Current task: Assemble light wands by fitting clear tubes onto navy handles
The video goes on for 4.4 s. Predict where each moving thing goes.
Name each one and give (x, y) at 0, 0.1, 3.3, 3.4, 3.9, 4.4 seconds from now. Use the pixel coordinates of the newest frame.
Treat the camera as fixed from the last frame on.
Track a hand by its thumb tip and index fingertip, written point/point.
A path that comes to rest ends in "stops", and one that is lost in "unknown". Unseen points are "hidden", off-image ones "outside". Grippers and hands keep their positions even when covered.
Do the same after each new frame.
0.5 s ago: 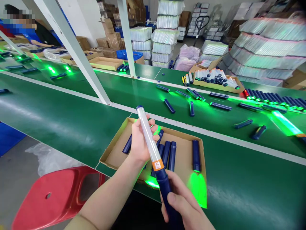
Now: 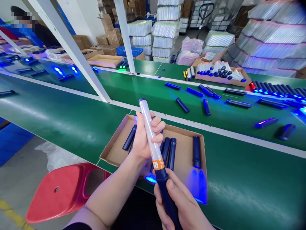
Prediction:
shallow cardboard tray: (158, 157) (158, 157) (161, 151) (161, 151) (151, 137) (151, 137)
left hand: (139, 111)/(151, 115) (144, 112)/(156, 116) (112, 142)/(115, 139) (111, 144)/(114, 140) (119, 95)/(117, 92) (122, 87)/(119, 87)

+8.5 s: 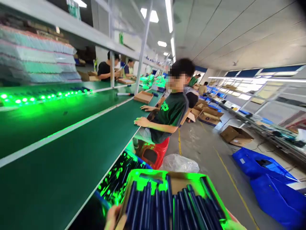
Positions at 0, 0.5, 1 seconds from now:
shallow cardboard tray: (171, 203) (152, 196) (137, 172)
right hand: (217, 219)/(210, 194) (179, 208)/(178, 201) unknown

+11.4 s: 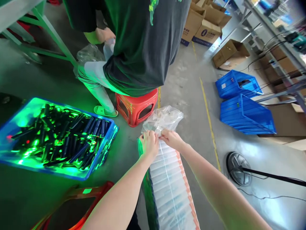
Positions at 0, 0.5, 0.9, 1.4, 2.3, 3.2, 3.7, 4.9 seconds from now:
plastic bag of clear tubes: (170, 185) (170, 189) (171, 190) (167, 195) (163, 201) (162, 191) (160, 190) (159, 192)
left hand: (155, 134)/(155, 137) (156, 135)/(154, 139) (166, 144)/(166, 139) (153, 152)/(152, 152) (130, 166)/(124, 171) (166, 195)/(162, 195) (159, 210)/(154, 214) outside/(131, 215)
right hand: (160, 137)/(163, 138) (168, 131)/(169, 130) (169, 133)/(169, 133) (167, 135)/(167, 132) (176, 165)/(177, 169) (180, 189)/(173, 185) (189, 200)/(187, 206) (186, 200)/(191, 197)

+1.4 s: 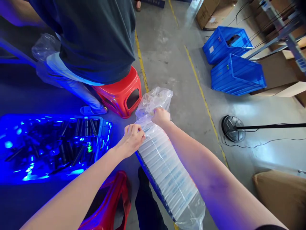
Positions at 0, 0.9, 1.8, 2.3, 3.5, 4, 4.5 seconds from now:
plastic bag of clear tubes: (167, 169) (163, 175) (163, 167) (161, 167) (160, 169) (155, 158) (155, 158)
left hand: (144, 138)/(144, 138) (124, 156)/(119, 162) (165, 170)/(161, 170) (159, 183)/(156, 187) (123, 212)/(135, 194) (154, 176)/(156, 165) (165, 159)/(158, 132)
right hand: (156, 118)/(155, 115) (168, 142)/(171, 146) (177, 162)/(170, 160) (186, 168)/(185, 173) (183, 169)/(188, 165) (157, 170)/(156, 169) (165, 161)/(163, 158)

